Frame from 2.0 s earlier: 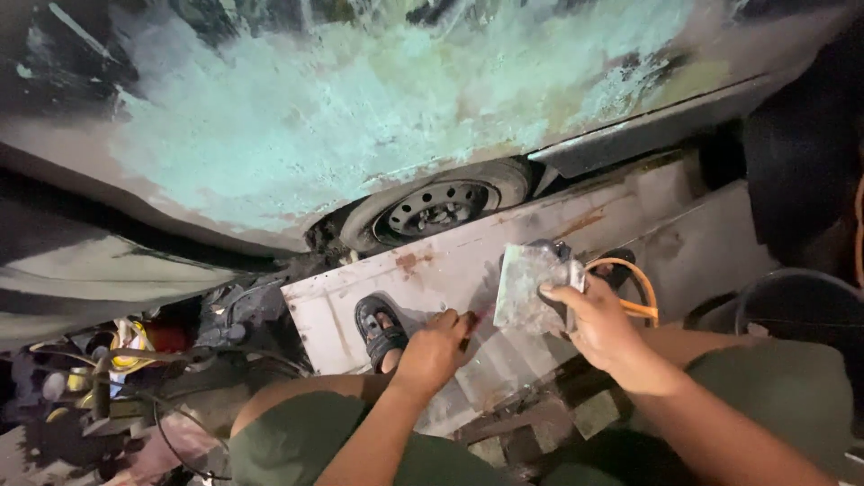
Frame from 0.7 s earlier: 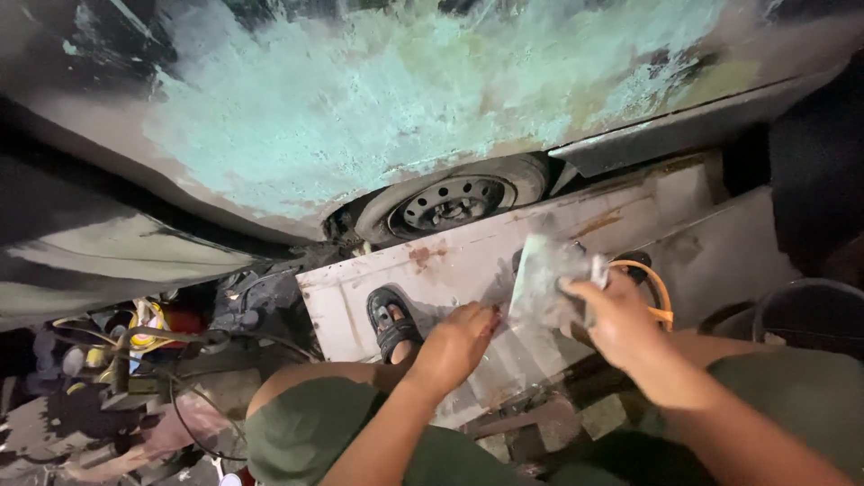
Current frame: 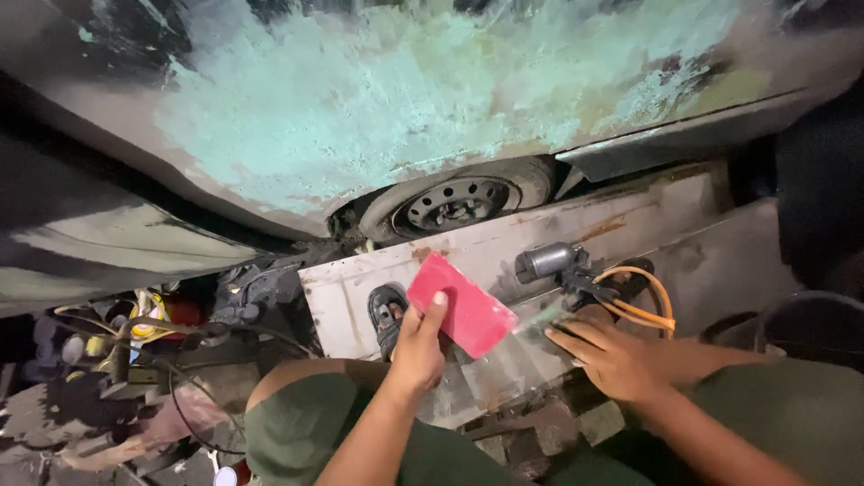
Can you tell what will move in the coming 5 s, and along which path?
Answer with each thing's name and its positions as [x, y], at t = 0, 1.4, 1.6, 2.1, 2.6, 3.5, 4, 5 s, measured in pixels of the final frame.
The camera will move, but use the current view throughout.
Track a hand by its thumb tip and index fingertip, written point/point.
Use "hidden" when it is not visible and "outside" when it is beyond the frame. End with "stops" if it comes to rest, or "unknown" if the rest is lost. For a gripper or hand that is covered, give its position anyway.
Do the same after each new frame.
red plastic spreader: [462, 305] [457, 297] [468, 298] [498, 317] [490, 323] [520, 340] [483, 310] [515, 338]
metal putty scraper: [547, 319] [541, 307] [559, 315] [553, 289] [532, 314] [582, 277] [545, 313] [586, 282]
left hand: [443, 293]/[452, 287] [440, 289]/[450, 280] [470, 303]/[461, 296] [503, 328]/[494, 324] [481, 308]/[473, 326] [513, 352]/[496, 365] [465, 293]/[488, 297] [512, 328]/[502, 352]
right hand: [580, 345]/[554, 329] [570, 328]/[551, 319] [554, 313]/[559, 310] [554, 287]/[562, 284] [571, 329]/[533, 316] [578, 283]/[590, 283] [576, 338]/[545, 325] [589, 295]/[584, 281]

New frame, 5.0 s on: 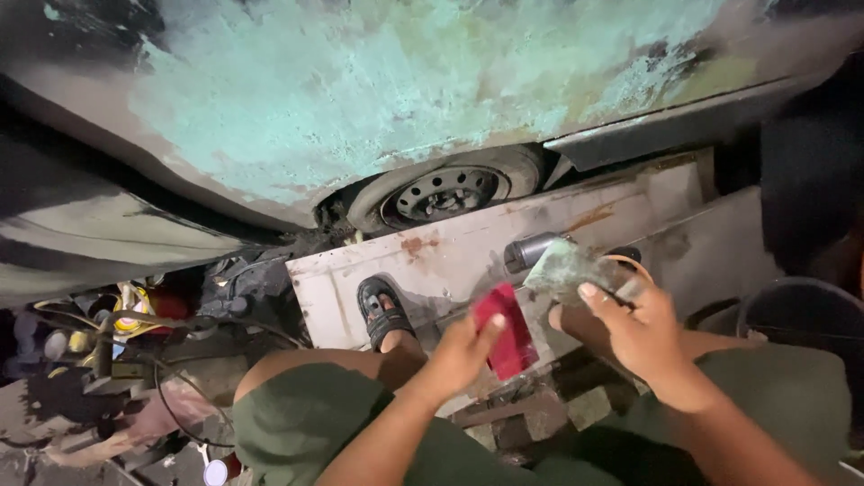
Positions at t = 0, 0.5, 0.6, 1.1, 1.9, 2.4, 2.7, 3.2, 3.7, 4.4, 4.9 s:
red plastic spreader: [505, 331] [464, 305] [461, 300] [501, 327] [480, 337] [455, 312] [491, 326] [520, 340] [485, 320] [510, 329] [504, 343]
metal putty scraper: [575, 274] [538, 311] [553, 321] [541, 304] [521, 330] [570, 327] [548, 314] [581, 290] [552, 309] [563, 305] [541, 320]
left hand: [502, 321]/[492, 345] [440, 290]/[452, 286] [440, 290]/[449, 296] [491, 343]/[493, 326] [468, 316]/[486, 307] [439, 314]/[452, 313] [493, 334]/[489, 315] [509, 356]/[509, 347] [477, 309]/[481, 296] [495, 350]/[501, 332] [493, 321]/[503, 325]
right hand: [578, 287]/[573, 273] [565, 346]/[541, 322] [563, 333]/[552, 320] [542, 303]/[552, 308] [549, 351]/[519, 335] [574, 340]/[571, 331] [569, 331]/[554, 320] [593, 302]/[587, 286] [579, 349]/[550, 326] [578, 308]/[580, 304] [563, 327]/[543, 310]

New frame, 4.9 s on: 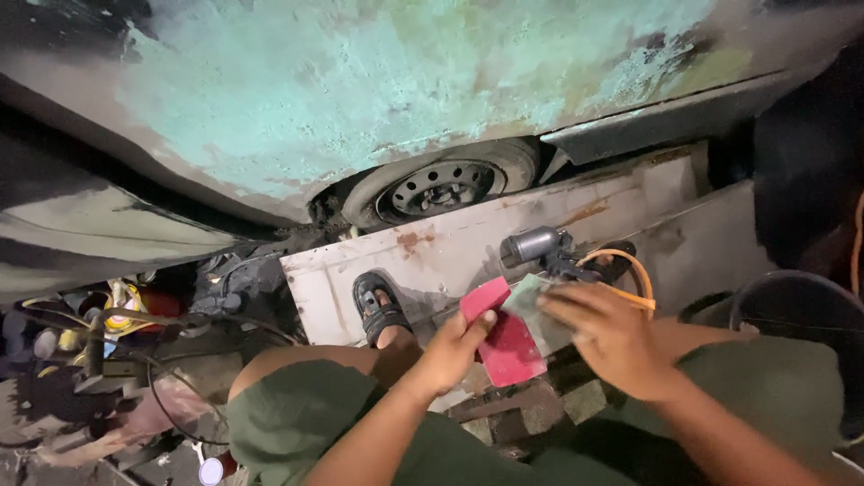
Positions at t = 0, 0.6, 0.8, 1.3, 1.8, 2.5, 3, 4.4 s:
red plastic spreader: [502, 333] [492, 313] [506, 319] [499, 326] [463, 295] [493, 310] [468, 304] [470, 307]
metal putty scraper: [540, 311] [547, 320] [553, 299] [560, 282] [561, 317] [556, 264] [523, 304] [513, 305]
left hand: [491, 312]/[501, 316] [495, 321]/[487, 317] [505, 334]/[503, 318] [493, 314]/[491, 326] [448, 288]/[457, 293] [481, 330]/[482, 313] [461, 290]/[475, 279] [455, 293]/[459, 285]
right hand: [561, 316]/[541, 300] [559, 320]/[559, 327] [562, 305]/[565, 304] [574, 303]/[559, 285] [574, 330]/[568, 319] [562, 273]/[567, 266] [548, 324]/[517, 310] [558, 321]/[518, 308]

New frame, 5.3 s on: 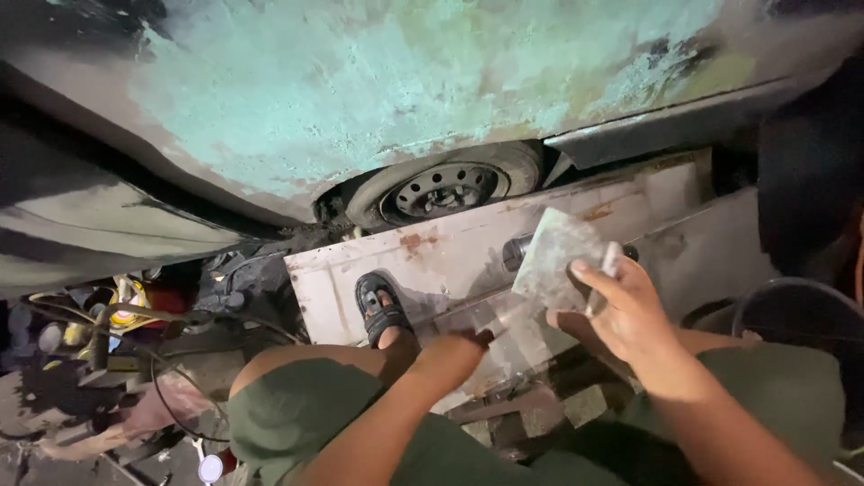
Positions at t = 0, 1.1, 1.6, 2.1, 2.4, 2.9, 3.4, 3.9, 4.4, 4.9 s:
red plastic spreader: [487, 335] [442, 286] [494, 320] [491, 326] [465, 304] [497, 335] [502, 343] [465, 304] [503, 329] [517, 343]
metal putty scraper: [564, 262] [567, 309] [557, 280] [524, 312] [554, 312] [561, 300] [533, 314] [577, 333] [561, 310] [565, 313]
left hand: [478, 350]/[477, 352] [426, 289]/[440, 281] [489, 333]/[487, 325] [475, 301]/[491, 300] [445, 296]/[460, 296] [480, 355]/[487, 340] [489, 319]/[499, 331] [454, 310]/[467, 305] [509, 341]/[498, 345] [495, 360]/[512, 331]
right hand: [570, 270]/[575, 268] [571, 329]/[592, 341] [565, 285]/[560, 272] [551, 332]/[534, 314] [580, 339]/[566, 328] [572, 317]/[566, 309] [563, 337]/[546, 315] [584, 338]/[583, 340] [576, 319]/[568, 318] [589, 339]/[570, 321]

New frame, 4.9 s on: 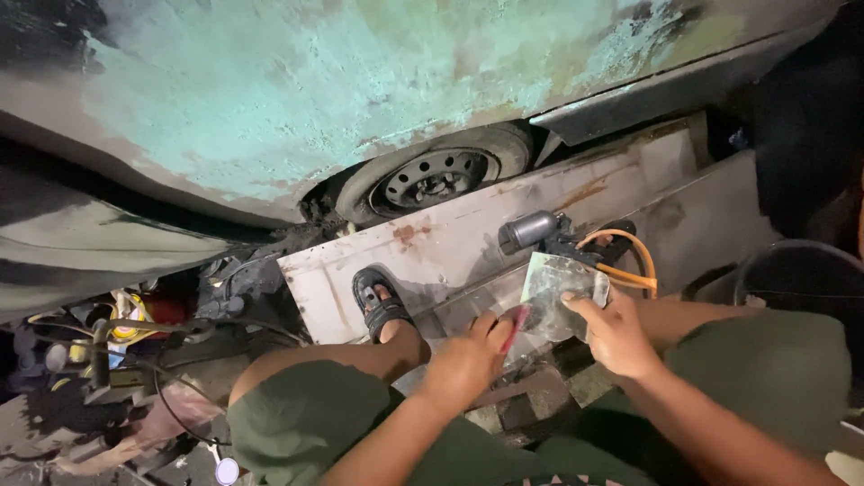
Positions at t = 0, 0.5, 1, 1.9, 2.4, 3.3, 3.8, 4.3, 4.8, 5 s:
red plastic spreader: [513, 329] [487, 312] [493, 316] [465, 288] [473, 299] [483, 296] stops
metal putty scraper: [562, 296] [566, 287] [562, 280] [545, 302] [554, 297] [543, 315] [535, 320] [533, 323] [546, 303] [536, 312]
left hand: [492, 348]/[507, 318] [483, 316]/[482, 311] [494, 325]/[485, 331] [453, 287]/[447, 285] [465, 289]/[476, 295] [467, 294]/[479, 293] [469, 302]/[487, 309] [476, 301]/[482, 337] [464, 290]/[484, 298] [464, 308]/[479, 307]
right hand: [587, 319]/[567, 303] [569, 290]/[575, 287] [589, 304]/[571, 292] [561, 292]/[566, 292] [554, 298]/[571, 271] [545, 313]/[560, 287] [539, 321]/[552, 297] [531, 327]/[543, 301] [544, 310]/[567, 275] [538, 307]/[554, 273]

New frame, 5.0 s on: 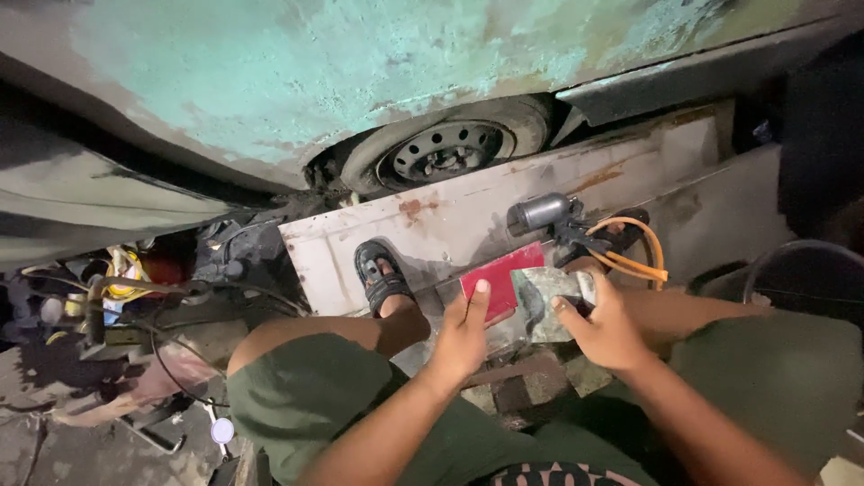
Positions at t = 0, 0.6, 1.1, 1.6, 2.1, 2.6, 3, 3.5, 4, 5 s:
red plastic spreader: [501, 281] [518, 276] [509, 276] [497, 269] [503, 268] [519, 279] [508, 285] [490, 285] [487, 292] [496, 295]
metal putty scraper: [552, 301] [522, 323] [555, 303] [563, 308] [542, 316] [526, 332] [610, 275] [567, 284] [573, 286] [591, 281]
left hand: [477, 292]/[491, 292] [488, 270]/[489, 271] [487, 272]/[494, 273] [464, 273]/[471, 278] [472, 281]/[478, 273] [489, 268]/[483, 276] [486, 268]/[501, 272] [518, 298]/[506, 288] [516, 295]/[502, 294] [513, 301]/[512, 292]
right hand: [555, 296]/[573, 262] [519, 323]/[531, 298] [555, 308]/[579, 281] [558, 310]/[588, 281] [552, 316]/[575, 291] [528, 336]/[546, 305] [610, 305]/[613, 278] [577, 281]/[594, 268] [579, 289]/[604, 266] [584, 283]/[609, 255]

